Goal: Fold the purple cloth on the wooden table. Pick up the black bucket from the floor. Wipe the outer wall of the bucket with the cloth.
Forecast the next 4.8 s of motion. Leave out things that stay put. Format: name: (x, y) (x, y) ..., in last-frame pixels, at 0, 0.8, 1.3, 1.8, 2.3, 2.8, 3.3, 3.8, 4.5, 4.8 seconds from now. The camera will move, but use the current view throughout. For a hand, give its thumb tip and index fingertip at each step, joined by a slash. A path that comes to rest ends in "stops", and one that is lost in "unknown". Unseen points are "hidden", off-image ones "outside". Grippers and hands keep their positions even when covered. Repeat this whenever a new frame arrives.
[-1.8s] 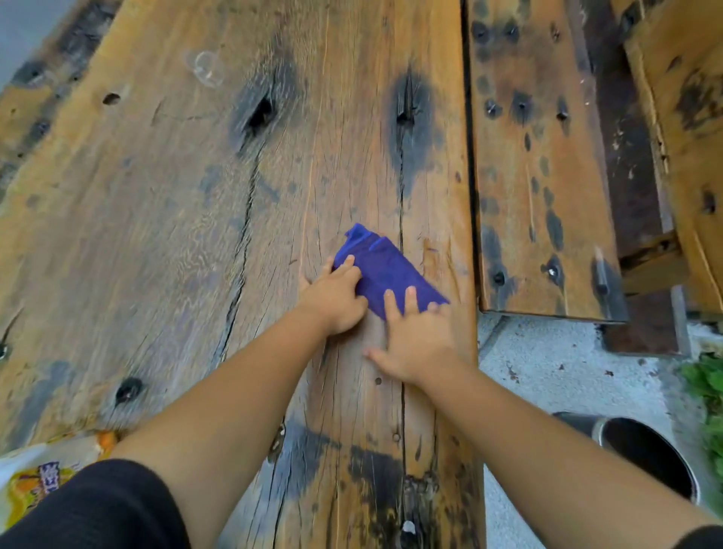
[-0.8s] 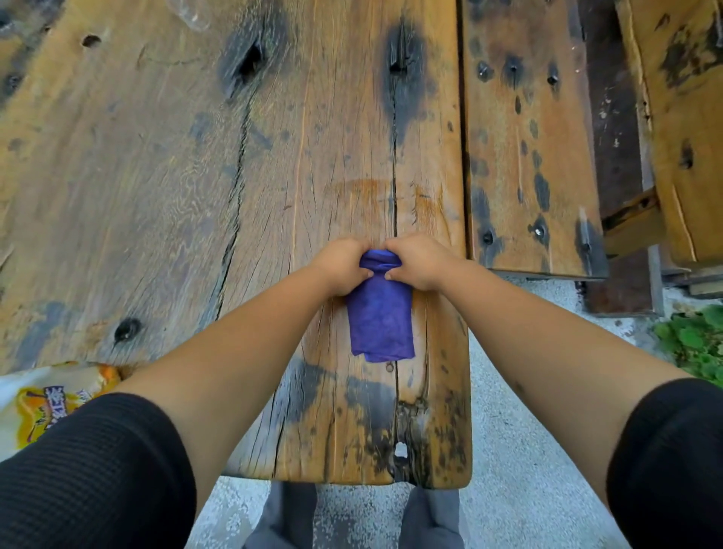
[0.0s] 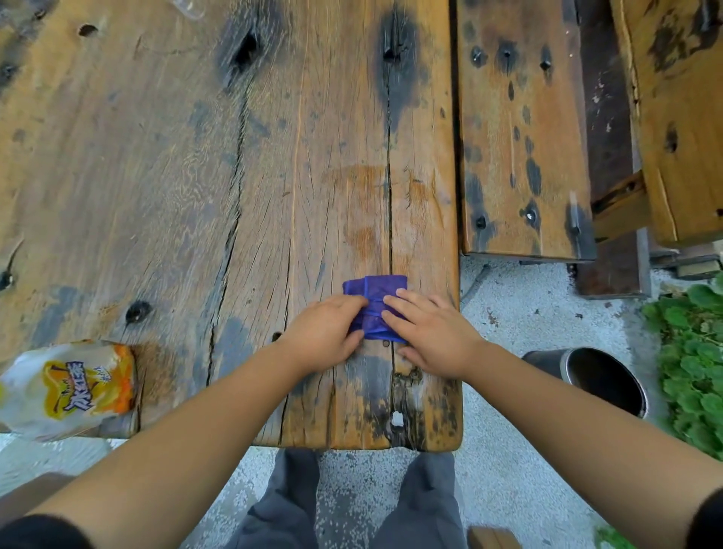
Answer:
purple cloth: (375, 306) (375, 321) (479, 402) (672, 520) outside (632, 467) (634, 444) (651, 403) (610, 375) (610, 391)
black bucket with silver rim: (590, 381) (590, 381) (590, 381) (590, 381) (590, 381) (590, 381) (598, 376) (589, 387) (574, 377) (579, 378)
left hand: (362, 331)/(368, 299) (367, 318)/(358, 277) (468, 405)/(474, 388) (671, 509)/(683, 487) (720, 497)/outside (617, 431)/(621, 417) (603, 405)/(604, 403) (596, 365)/(599, 369) (589, 355)/(587, 352) (593, 355)/(592, 357)
right hand: (402, 352)/(389, 313) (379, 319)/(388, 304) (480, 403)/(511, 368) (688, 525)/(695, 513) outside (636, 468)/(654, 468) (641, 447)/(652, 450) (648, 407)/(663, 402) (600, 371)/(606, 369) (604, 388)/(608, 386)

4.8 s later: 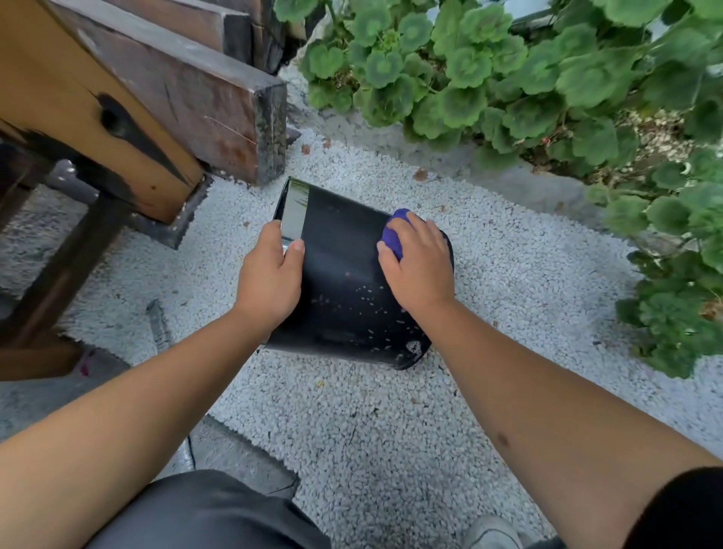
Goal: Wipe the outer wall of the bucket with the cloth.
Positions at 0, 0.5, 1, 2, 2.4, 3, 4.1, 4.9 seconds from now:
purple cloth: (395, 232) (315, 238) (393, 242) (388, 248) (428, 243) (357, 246) (349, 236) (414, 238)
black bucket with silver rim: (352, 275) (356, 277) (341, 278) (341, 295) (350, 292) stops
left hand: (293, 239)/(295, 245) (291, 252)/(308, 229) (285, 304)/(294, 258) (310, 295)/(297, 254) (323, 290)/(310, 248) (321, 272)/(320, 246) (308, 326)/(310, 274) (314, 321)/(293, 274)
right hand: (383, 242)/(389, 229) (310, 267)/(318, 221) (388, 261)/(398, 225) (379, 257)/(385, 235) (420, 248)/(424, 221) (357, 212)/(369, 201) (334, 246)/(347, 208) (404, 251)/(404, 233)

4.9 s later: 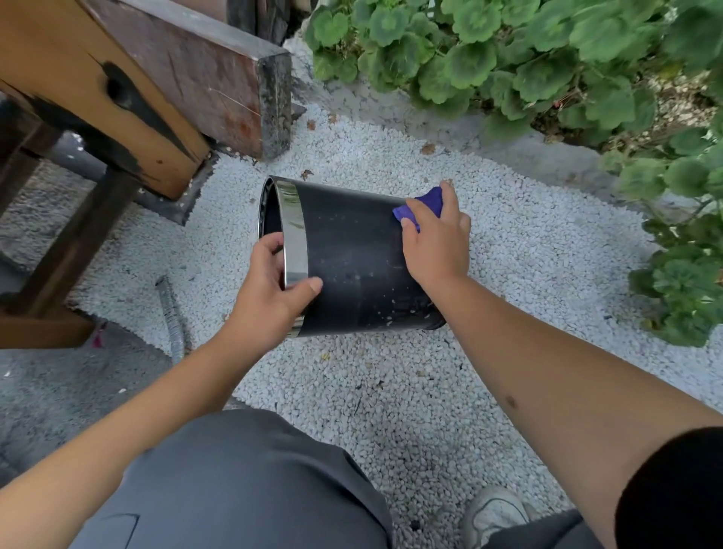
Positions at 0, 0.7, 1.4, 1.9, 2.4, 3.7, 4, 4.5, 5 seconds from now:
purple cloth: (419, 206) (319, 196) (412, 198) (296, 193) (410, 184) (414, 171) (415, 165) (357, 173) (428, 161)
black bucket with silver rim: (352, 258) (354, 251) (343, 254) (355, 249) (343, 248) (342, 244) (342, 245) (345, 245) (347, 240)
left hand: (317, 284)/(296, 237) (312, 272)/(302, 211) (308, 291)/(278, 224) (303, 256)/(279, 205) (296, 256)/(267, 237) (302, 250)/(259, 195) (307, 273)/(249, 202) (309, 277)/(257, 206) (313, 270)/(310, 246)
right hand: (409, 218)/(409, 202) (310, 220)/(309, 201) (401, 212)/(399, 200) (284, 217)/(283, 193) (397, 199)/(396, 185) (404, 187)/(401, 174) (406, 179)/(404, 165) (349, 190)/(347, 178) (423, 167)/(423, 152)

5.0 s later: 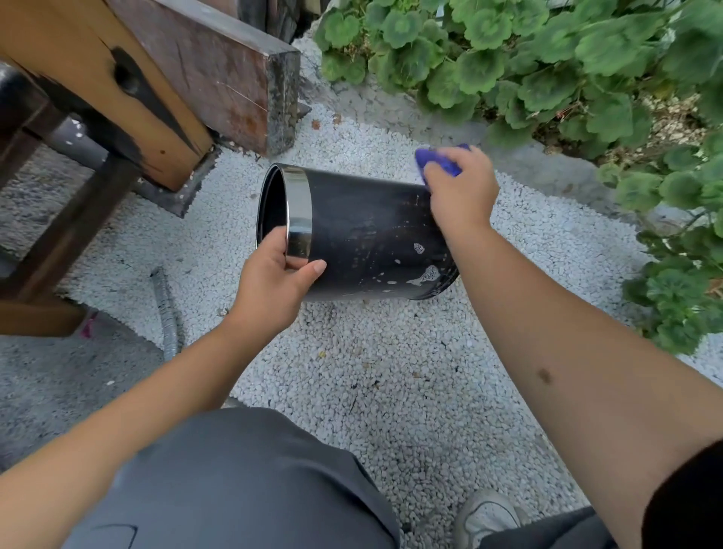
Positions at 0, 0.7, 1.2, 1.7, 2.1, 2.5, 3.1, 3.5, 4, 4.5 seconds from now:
purple cloth: (436, 162) (367, 168) (424, 171) (329, 185) (320, 189) (410, 187) (384, 167) (356, 188) (425, 204) (321, 187)
black bucket with silver rim: (355, 234) (339, 245) (339, 244) (337, 242) (336, 241) (336, 241) (338, 238) (345, 248) (351, 246) (350, 241)
left hand: (318, 263)/(318, 239) (296, 247)/(292, 211) (298, 246)/(291, 208) (302, 244)/(296, 208) (305, 244)/(297, 205) (307, 240)/(301, 202) (311, 230)/(315, 203) (324, 260)/(314, 188) (332, 254)/(308, 198) (319, 260)/(310, 206)
right hand: (431, 167)/(431, 153) (356, 189)/(355, 171) (426, 159)/(421, 149) (336, 184)/(325, 159) (317, 208)/(321, 179) (409, 201)/(412, 175) (388, 149)/(380, 128) (354, 207)/(357, 179) (424, 221)/(424, 196) (322, 193)/(323, 165)

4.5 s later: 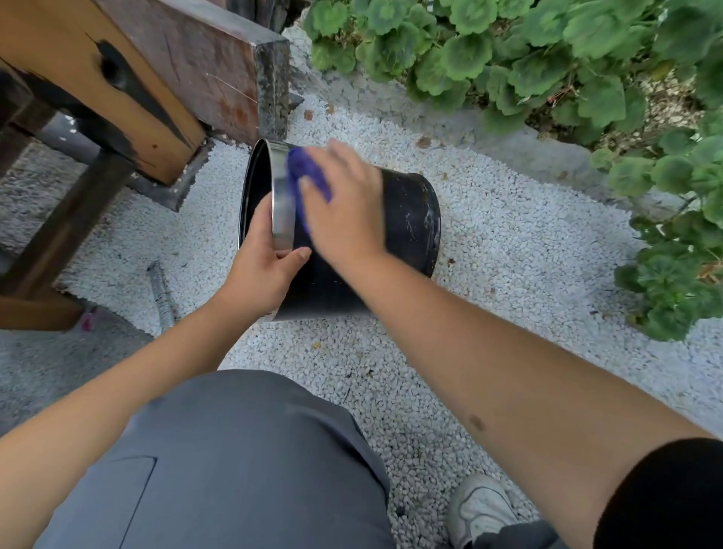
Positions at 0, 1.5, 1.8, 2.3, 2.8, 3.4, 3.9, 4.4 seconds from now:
purple cloth: (305, 178) (335, 156) (397, 168) (362, 173) (381, 194) (457, 205) (294, 203) (416, 221)
black bucket with silver rim: (337, 231) (325, 230) (327, 230) (326, 230) (320, 232) (337, 230) (340, 237) (334, 241)
left hand: (306, 250)/(295, 197) (298, 248)/(287, 196) (299, 251)/(287, 196) (301, 251)/(289, 197) (292, 252)/(276, 196) (298, 263)/(306, 247) (301, 263)/(283, 193) (296, 267)/(266, 211)
right hand: (306, 184)/(306, 156) (309, 173)/(328, 152) (394, 186)/(391, 167) (362, 141)/(370, 128) (376, 197)/(391, 172) (457, 204)/(468, 185) (282, 221)/(288, 181) (413, 228)/(419, 205)

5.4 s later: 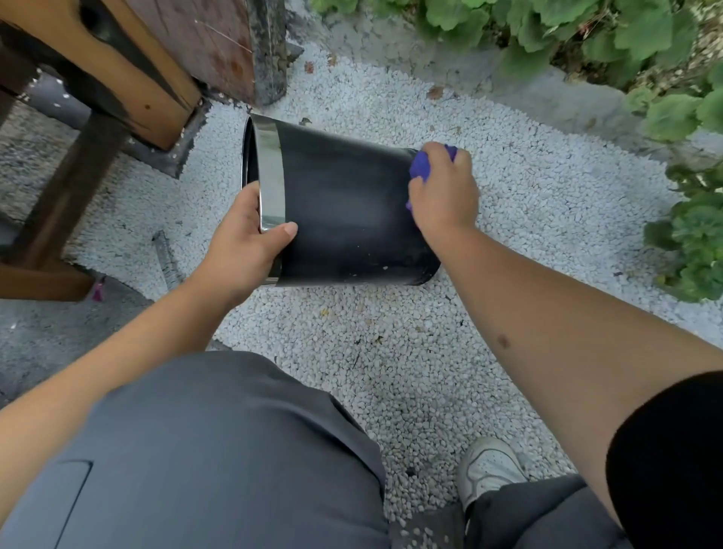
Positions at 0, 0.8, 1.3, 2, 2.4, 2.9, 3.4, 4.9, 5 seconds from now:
purple cloth: (424, 168) (324, 133) (441, 144) (359, 118) (445, 121) (321, 109) (424, 121) (431, 160) (434, 153)
black bucket with silver rim: (341, 203) (346, 189) (348, 191) (328, 187) (339, 175) (337, 173) (321, 181) (337, 170) (347, 168)
left hand: (291, 227)/(286, 189) (286, 211)/(286, 186) (304, 210)/(303, 183) (282, 187)/(279, 139) (307, 211)/(316, 156) (293, 203)/(301, 151) (273, 217)/(278, 170) (283, 209)/(248, 112) (304, 226)/(277, 118)
right hand: (420, 180)/(422, 154) (327, 163)/(319, 122) (438, 166)/(437, 141) (357, 144)/(352, 105) (441, 141)/(442, 112) (317, 142)/(317, 94) (419, 147)/(420, 113) (412, 176)/(417, 124) (420, 169)/(419, 120)

